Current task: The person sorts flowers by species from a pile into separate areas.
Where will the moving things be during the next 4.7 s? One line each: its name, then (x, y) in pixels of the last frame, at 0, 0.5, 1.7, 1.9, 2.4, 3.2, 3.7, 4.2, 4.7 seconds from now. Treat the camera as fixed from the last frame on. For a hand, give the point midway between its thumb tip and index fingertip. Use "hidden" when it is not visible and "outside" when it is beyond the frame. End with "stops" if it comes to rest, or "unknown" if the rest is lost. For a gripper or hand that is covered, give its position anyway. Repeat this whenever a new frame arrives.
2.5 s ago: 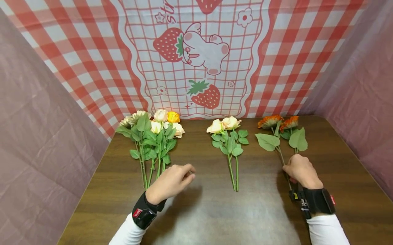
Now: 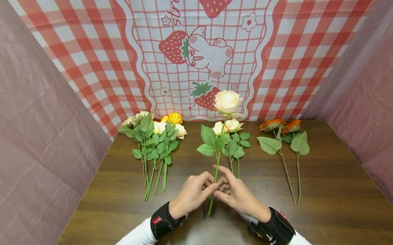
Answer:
cream rose: (220, 144) (220, 144) (230, 148) stops
cream sunflower: (144, 137) (144, 137) (144, 137) (144, 137) (144, 137) (144, 137) (144, 135) (147, 125) (206, 127)
left hand: (220, 184) (219, 181) (214, 178) (214, 178) (201, 175) (149, 166) (149, 164) (157, 162) (206, 176)
right hand: (217, 179) (220, 177) (239, 171) (239, 171) (238, 169) (235, 174) (234, 175) (231, 176) (223, 176)

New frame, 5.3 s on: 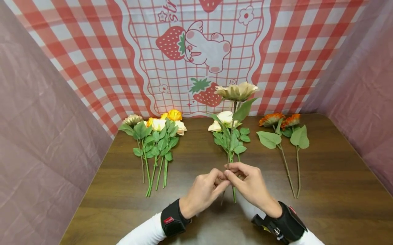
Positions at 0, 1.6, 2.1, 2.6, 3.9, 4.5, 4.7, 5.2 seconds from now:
cream sunflower: (233, 127) (314, 146) (315, 149) stops
cream sunflower: (139, 141) (139, 141) (139, 141) (139, 140) (134, 136) (157, 115) (171, 113) (210, 123)
left hand: (229, 179) (186, 168) (180, 166) (151, 166) (144, 165) (170, 162) (183, 166) (214, 178)
right hand: (230, 170) (325, 172) (326, 175) unknown

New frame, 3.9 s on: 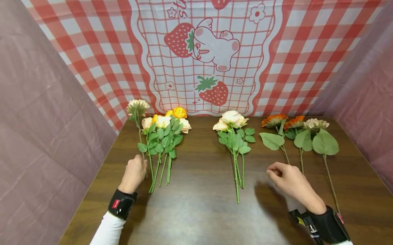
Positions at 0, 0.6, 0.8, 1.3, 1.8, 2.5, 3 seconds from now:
cream sunflower: (139, 133) (164, 113) (179, 111) (217, 123) (244, 124) (331, 134) (337, 136)
left hand: (149, 162) (175, 161) (188, 164) (219, 178) (225, 181) (209, 175) (208, 175)
right hand: (270, 171) (248, 174) (237, 173) (221, 170) (247, 169) (331, 166) (345, 168)

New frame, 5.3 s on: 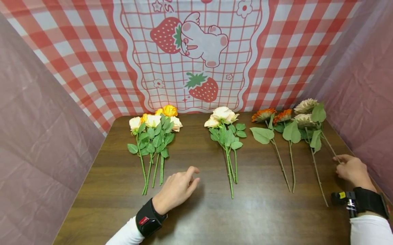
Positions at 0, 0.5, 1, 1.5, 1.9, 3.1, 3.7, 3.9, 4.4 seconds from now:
cream sunflower: hidden (321, 135) (318, 135) (313, 136) (313, 136) stops
left hand: (203, 175) (203, 175) (202, 175) (202, 175) (202, 175) (157, 166) (155, 172) stops

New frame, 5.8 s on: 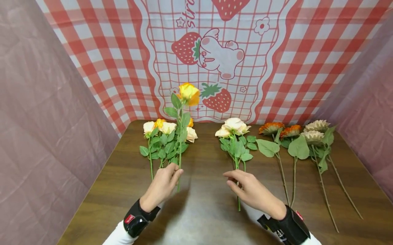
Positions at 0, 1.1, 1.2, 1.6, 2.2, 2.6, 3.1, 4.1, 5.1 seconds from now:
orange rose: (182, 127) (215, 150) (213, 153) stops
orange rose: (177, 146) (177, 146) (177, 146) (177, 146) (177, 146) (178, 145) (173, 140) (217, 138) (214, 149)
left hand: (185, 172) (208, 189) (203, 188) (198, 188) (177, 182) (175, 177) (171, 176) (216, 190) (199, 186)
right hand: (227, 178) (220, 183) (218, 182) (215, 179) (216, 176) (216, 177) (219, 181) (216, 175) (219, 176)

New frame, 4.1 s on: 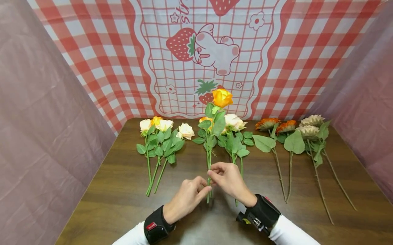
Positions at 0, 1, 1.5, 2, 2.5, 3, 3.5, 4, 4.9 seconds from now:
orange rose: (213, 135) (211, 146) stops
cream rose: (171, 150) (171, 150) (171, 150) (176, 148) (200, 130) (231, 131) (233, 141) (233, 145) (233, 145)
left hand: (213, 187) (196, 183) (164, 177) (171, 177) (199, 170) (228, 172) (214, 159) (211, 161) (166, 164)
right hand: (213, 171) (216, 173) (217, 171) (215, 172) (211, 166) (228, 160) (236, 163) (234, 165) (240, 165)

